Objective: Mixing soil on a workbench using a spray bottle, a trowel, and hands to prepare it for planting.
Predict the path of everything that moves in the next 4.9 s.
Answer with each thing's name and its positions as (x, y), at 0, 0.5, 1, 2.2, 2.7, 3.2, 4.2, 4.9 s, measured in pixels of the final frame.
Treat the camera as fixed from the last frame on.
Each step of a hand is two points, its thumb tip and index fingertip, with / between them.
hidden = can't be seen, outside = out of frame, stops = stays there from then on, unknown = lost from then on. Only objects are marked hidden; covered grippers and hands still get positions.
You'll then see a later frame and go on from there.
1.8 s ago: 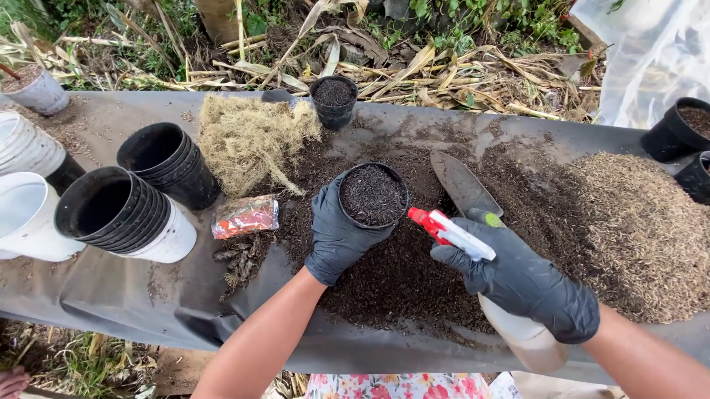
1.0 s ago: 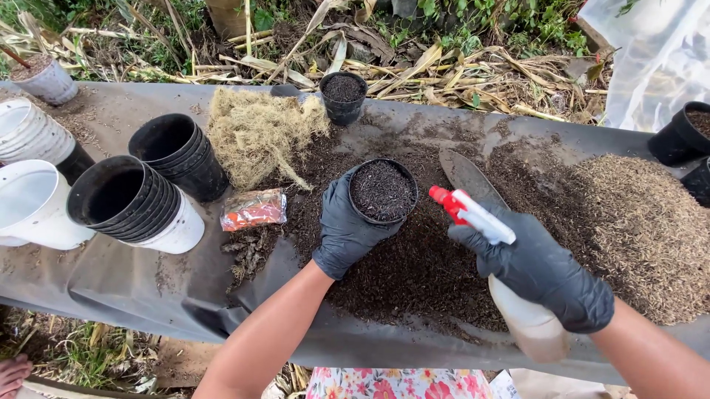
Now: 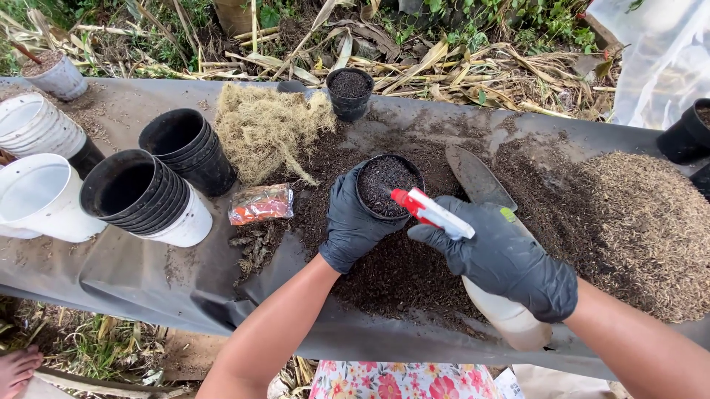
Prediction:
white spray bottle with red trigger: (488, 282) (491, 273) (604, 222) (582, 130) (575, 128) stops
small black pot of soil: (388, 187) (388, 186) (388, 190) (382, 189) (372, 180) (371, 176) (392, 97) (394, 93)
left hand: (407, 215)/(370, 164) (408, 212)/(369, 162) (406, 216)/(367, 166) (405, 215)/(359, 168) (400, 203)/(356, 159) (410, 204)/(359, 150) (403, 207)/(360, 162) (401, 207)/(359, 162)
right hand: (422, 233)/(410, 205) (456, 244)/(432, 197) (593, 126)/(583, 130) (588, 84)/(593, 87) (507, 180)/(536, 137) (355, 219)/(371, 116) (378, 116)/(412, 77) (379, 113)/(412, 75)

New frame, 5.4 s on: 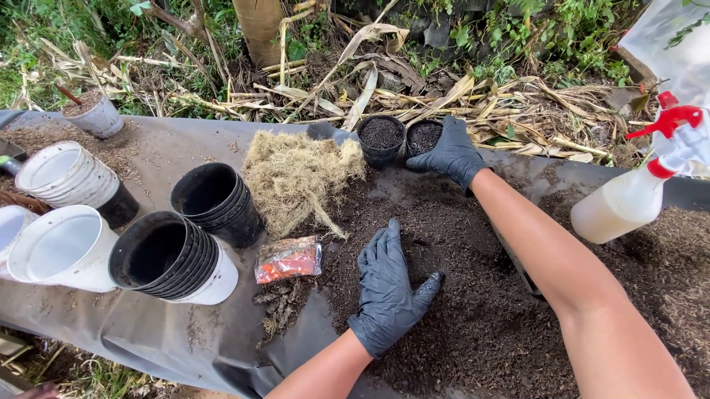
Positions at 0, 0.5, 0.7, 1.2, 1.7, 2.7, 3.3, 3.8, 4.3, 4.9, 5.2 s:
left hand: (438, 274)/(393, 221) (438, 275)/(391, 220) (437, 274)/(392, 220) (436, 272)/(391, 220) (427, 255)/(396, 212) (373, 153)/(376, 143) (370, 160)/(372, 144) (395, 205)/(387, 186) (423, 234)/(388, 206) (409, 220)/(384, 200) (396, 180)/(359, 138)
right hand: (405, 162)/(447, 112) (410, 158)/(450, 115) (405, 153)/(450, 117) (410, 170)/(453, 111) (432, 173)/(467, 113) (411, 152)/(436, 127) (406, 159)/(454, 110) (487, 217)/(512, 176) (572, 320)/(576, 315) (612, 312)/(599, 304) (535, 250)/(540, 224)

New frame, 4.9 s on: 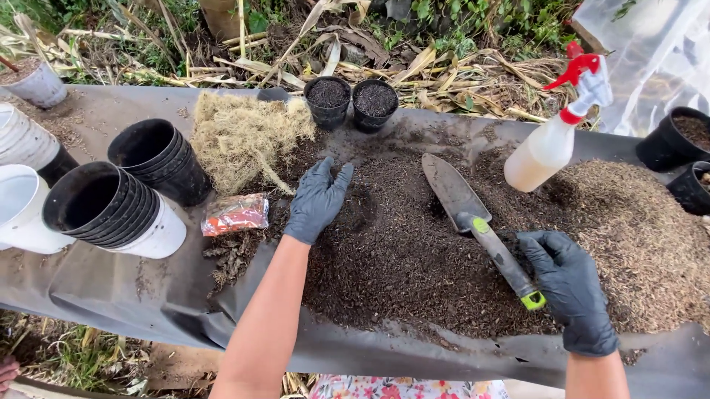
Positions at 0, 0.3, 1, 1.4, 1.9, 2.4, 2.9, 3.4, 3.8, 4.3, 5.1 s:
metal trowel with green-tipped handle: (475, 222) (475, 222) (475, 222) (475, 222) (475, 222) (475, 222) (475, 222) (475, 222) (466, 215) (507, 180) (490, 199)
left hand: (350, 169)/(331, 156) (343, 137)/(305, 95) (349, 123)/(321, 75) (342, 120)/(321, 74) (339, 122)/(318, 84) (339, 120)/(318, 84) (348, 123)/(309, 66) (326, 139)/(328, 124) (356, 184)/(333, 161) (338, 183)/(327, 171) (359, 165)/(368, 149)
right hand: (524, 241)/(516, 237) (455, 187)/(463, 166) (367, 124)/(372, 71) (363, 123)/(378, 79) (357, 116)/(376, 76) (356, 120)/(379, 71) (366, 125)/(392, 61) (507, 214)/(512, 222) (481, 247)/(498, 242) (524, 214)/(536, 193) (505, 226)/(513, 188)

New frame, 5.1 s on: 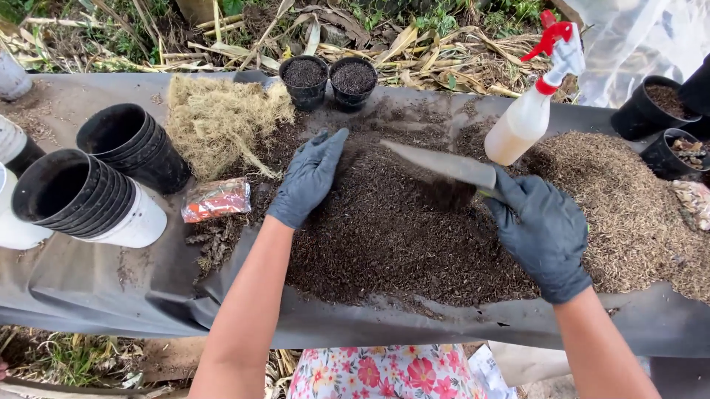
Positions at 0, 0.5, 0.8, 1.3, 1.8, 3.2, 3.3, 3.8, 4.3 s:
metal trowel with green-tipped handle: (472, 174) (469, 283) (437, 302) (444, 210) (448, 257) (467, 134) (457, 133) (455, 139) (436, 179)
left hand: (340, 145)/(349, 129) (329, 154)/(350, 146) (323, 144)/(355, 149) (322, 142)/(358, 145) (340, 158)/(358, 147) (352, 116)/(348, 113) (356, 122)/(347, 120) (386, 118)/(374, 131) (337, 162)/(352, 146)
right hand: (486, 199)/(492, 161) (493, 297)/(496, 271) (469, 300)/(448, 286) (459, 230)/(469, 203) (474, 274)/(465, 241) (481, 145)/(484, 138) (466, 144)/(473, 133) (470, 156)/(470, 140) (471, 201)/(443, 167)

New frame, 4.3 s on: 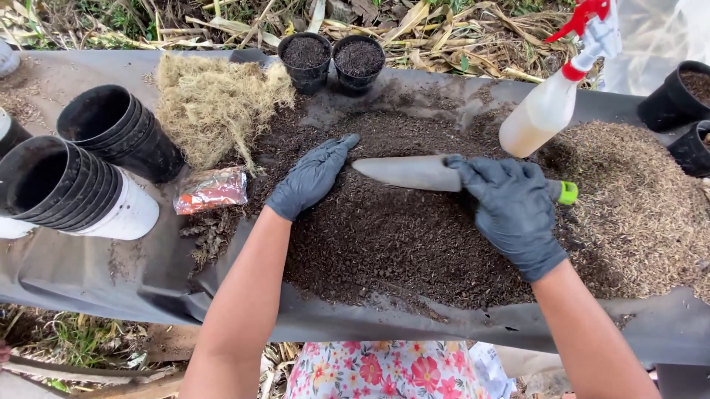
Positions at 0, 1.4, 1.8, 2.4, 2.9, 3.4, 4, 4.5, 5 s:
metal trowel with green-tipped handle: (446, 174) (457, 206) (490, 197) (491, 193) (500, 192) (497, 201) (375, 293) (474, 228) (458, 287)
left hand: (340, 154)/(357, 136) (346, 170)/(336, 138) (311, 223)/(317, 199) (322, 138)/(327, 122) (409, 129)/(393, 112) (338, 186)/(376, 176) (267, 148)/(308, 136) (316, 168)/(338, 153) (308, 171)/(337, 158)
right hand: (484, 200)/(454, 162) (471, 221)/(481, 214) (497, 213)/(506, 205) (497, 211)/(508, 199) (502, 213)/(519, 208) (519, 223)/(528, 198) (410, 298)/(392, 275) (484, 247)/(498, 223) (492, 315)/(471, 272)

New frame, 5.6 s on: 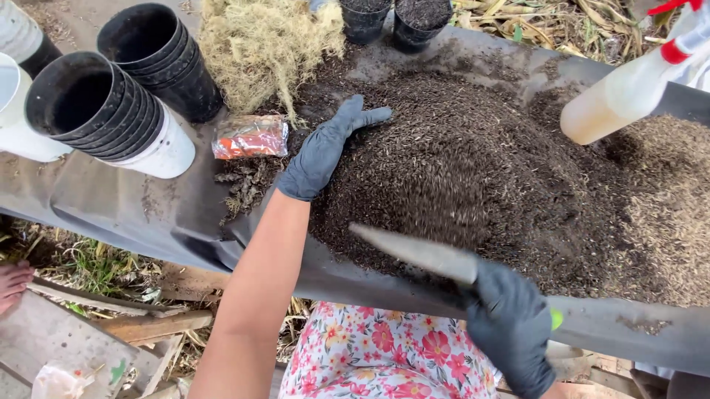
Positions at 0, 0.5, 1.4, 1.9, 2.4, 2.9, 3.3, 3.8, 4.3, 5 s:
metal trowel with green-tipped handle: (446, 263) (483, 173) (546, 218) (513, 203) (533, 95) (514, 98) (516, 130) (567, 185) (485, 183) (620, 223)
left hand: (350, 103)/(390, 111) (337, 91)/(381, 103) (380, 124)/(389, 105) (376, 119)/(388, 104) (424, 68)/(416, 59) (390, 53)/(420, 56) (405, 102)/(423, 83) (422, 155)/(418, 104) (400, 130)/(412, 97) (405, 111)/(409, 100)
right hand: (474, 291)/(478, 257) (494, 193)/(516, 170) (540, 246)/(574, 230) (534, 213)/(541, 193) (536, 107)/(545, 103) (516, 111)/(516, 97) (530, 152)/(543, 124) (578, 216)/(588, 194) (509, 203)/(521, 193) (619, 238)/(625, 254)

